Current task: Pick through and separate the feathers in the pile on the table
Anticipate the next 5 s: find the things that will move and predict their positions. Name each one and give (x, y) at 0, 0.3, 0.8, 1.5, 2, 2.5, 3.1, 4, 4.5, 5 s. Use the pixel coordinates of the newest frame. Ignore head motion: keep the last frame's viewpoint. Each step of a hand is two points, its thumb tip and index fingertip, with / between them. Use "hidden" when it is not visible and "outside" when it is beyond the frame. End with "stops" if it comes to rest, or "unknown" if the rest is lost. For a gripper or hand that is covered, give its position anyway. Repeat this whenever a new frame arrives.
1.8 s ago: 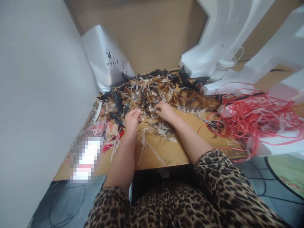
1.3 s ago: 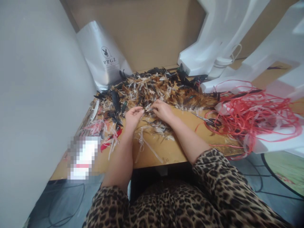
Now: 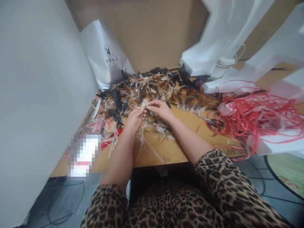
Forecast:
bunch of brown and white feathers: (144, 106) (146, 108) (147, 108) (141, 106) (142, 106) (144, 107) (145, 109) (140, 105) (140, 105) (136, 104)
right hand: (148, 107)/(148, 106) (149, 107)/(149, 108) (149, 108)/(150, 109) (153, 101)/(154, 102) (151, 106)/(149, 106) (148, 111)/(146, 111) (148, 107)/(149, 108) (147, 107)/(148, 109) (144, 112)/(145, 113) (152, 123)/(154, 125)

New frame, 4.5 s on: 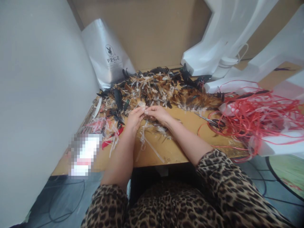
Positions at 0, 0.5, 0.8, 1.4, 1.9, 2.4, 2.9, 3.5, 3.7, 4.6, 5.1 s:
right hand: (145, 112)/(146, 113) (153, 123)/(155, 125) (152, 116)/(149, 114) (155, 107)/(152, 106) (155, 106)/(153, 102) (148, 110)/(150, 111) (149, 108)/(152, 110) (153, 112)/(154, 114) (156, 117)/(156, 118) (148, 108)/(153, 111) (148, 109)/(152, 111)

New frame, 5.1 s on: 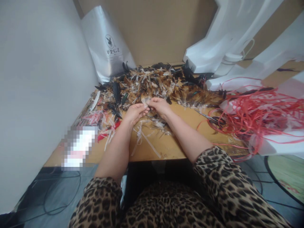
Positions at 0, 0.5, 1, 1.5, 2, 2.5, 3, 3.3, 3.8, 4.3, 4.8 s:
bunch of brown and white feathers: (144, 101) (145, 102) (141, 99) (142, 99) (142, 99) (141, 99) (143, 100) (144, 100) (145, 101) (139, 98) (140, 98)
left hand: (148, 107)/(147, 107) (148, 107)/(149, 107) (144, 103)/(144, 105) (145, 104)/(145, 105) (146, 105)/(145, 104) (145, 105)/(145, 104) (145, 105)/(145, 105) (147, 106)/(147, 106) (148, 106)/(148, 107) (144, 102)/(142, 103) (144, 103)/(143, 104)
right hand: (147, 102)/(150, 105) (146, 103)/(149, 105) (156, 98)/(156, 99) (157, 102)/(154, 102) (152, 97)/(155, 99) (149, 100)/(149, 100) (147, 101)/(151, 103) (147, 102)/(150, 104) (146, 102)/(149, 104) (157, 103)/(155, 104) (156, 105)/(153, 105)

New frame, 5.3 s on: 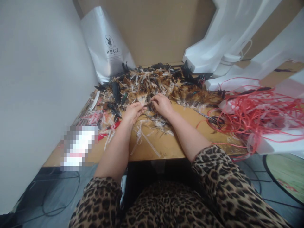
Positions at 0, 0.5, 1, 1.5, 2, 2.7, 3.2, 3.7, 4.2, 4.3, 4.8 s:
right hand: (154, 101)/(151, 101) (151, 99)/(151, 98) (146, 102)/(147, 103) (147, 99)/(149, 100) (147, 100)/(148, 101) (147, 99)/(148, 102) (147, 108)/(149, 110) (146, 105)/(147, 103) (146, 113)/(148, 116) (148, 113)/(152, 116) (153, 112)/(154, 112)

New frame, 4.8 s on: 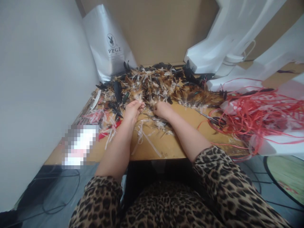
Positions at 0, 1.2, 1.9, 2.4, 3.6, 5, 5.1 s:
bunch of brown and white feathers: (138, 97) (146, 100) (143, 98) (140, 97) (140, 98) (142, 97) (142, 97)
left hand: (143, 101)/(142, 102) (150, 105)/(149, 105) (147, 104)/(146, 105) (144, 102)/(143, 102) (143, 105)/(142, 103) (146, 102)/(144, 103) (146, 101)/(144, 103)
right hand: (155, 112)/(155, 112) (150, 101)/(152, 102) (149, 105)/(147, 101) (150, 102)/(151, 102) (152, 99)/(151, 98) (148, 99)/(150, 100) (148, 99)/(150, 102)

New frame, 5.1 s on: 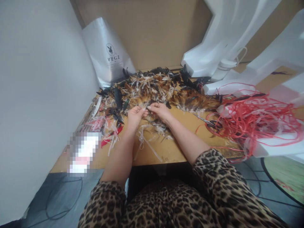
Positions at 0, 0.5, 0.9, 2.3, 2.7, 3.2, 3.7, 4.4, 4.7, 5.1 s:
dark-tipped feather: hidden hidden hidden hidden (156, 110) (148, 106) hidden hidden hidden hidden
right hand: (148, 107)/(150, 109) (148, 108)/(150, 108) (148, 109)/(149, 108) (156, 112)/(157, 113) (156, 113)/(157, 114) (152, 105)/(152, 106) (149, 107)/(149, 107) (156, 105)/(154, 100) (155, 104)/(155, 104) (151, 106)/(152, 107)

